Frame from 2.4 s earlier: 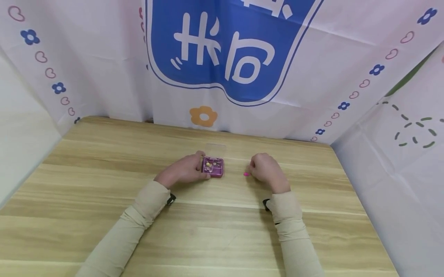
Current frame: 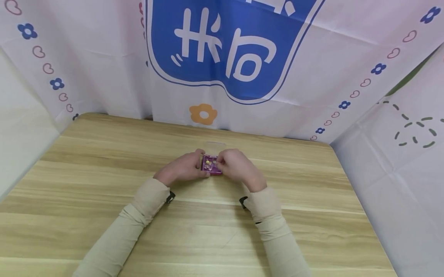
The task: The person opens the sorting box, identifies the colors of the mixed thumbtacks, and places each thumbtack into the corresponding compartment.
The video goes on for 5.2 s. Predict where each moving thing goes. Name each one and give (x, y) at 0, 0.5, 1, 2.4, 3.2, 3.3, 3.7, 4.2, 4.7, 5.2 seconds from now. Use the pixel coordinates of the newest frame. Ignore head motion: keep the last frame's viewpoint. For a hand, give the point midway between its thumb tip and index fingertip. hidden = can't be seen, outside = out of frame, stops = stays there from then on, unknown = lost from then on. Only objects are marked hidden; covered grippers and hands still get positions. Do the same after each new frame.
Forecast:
pink thumbtack: (246, 172) (246, 172) (246, 172) (246, 172) hidden hidden hidden (244, 166) (227, 165) hidden
right hand: (211, 165) (203, 167) (202, 167) (242, 167) (240, 172) (241, 171) (241, 169) (238, 166) (222, 165) (209, 167)

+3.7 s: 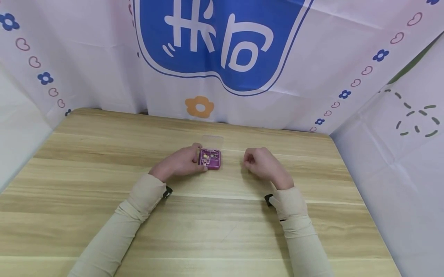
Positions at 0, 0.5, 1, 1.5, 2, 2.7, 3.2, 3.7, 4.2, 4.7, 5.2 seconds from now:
pink thumbtack: hidden (242, 160) (224, 159) hidden hidden hidden hidden hidden hidden hidden hidden
right hand: (239, 163) (236, 161) (219, 160) (205, 161) (206, 161) (210, 159) (222, 156) (239, 158) (236, 163) (238, 162) (239, 161)

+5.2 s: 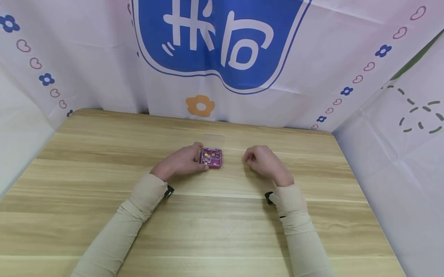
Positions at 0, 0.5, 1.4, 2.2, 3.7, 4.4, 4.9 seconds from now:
right hand: (240, 160) (239, 158) (223, 157) (209, 157) (217, 154) stops

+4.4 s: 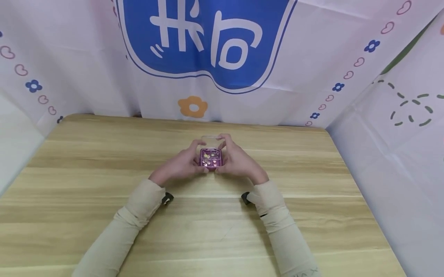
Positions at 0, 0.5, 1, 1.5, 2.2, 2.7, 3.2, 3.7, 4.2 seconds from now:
purple sorting box with clear lid: (211, 158) (210, 158) (211, 157) (214, 155) (213, 149) (213, 153) (213, 153) (214, 154) hidden
right hand: (211, 155) (210, 156) (210, 157) (210, 157) (213, 145) (211, 148) stops

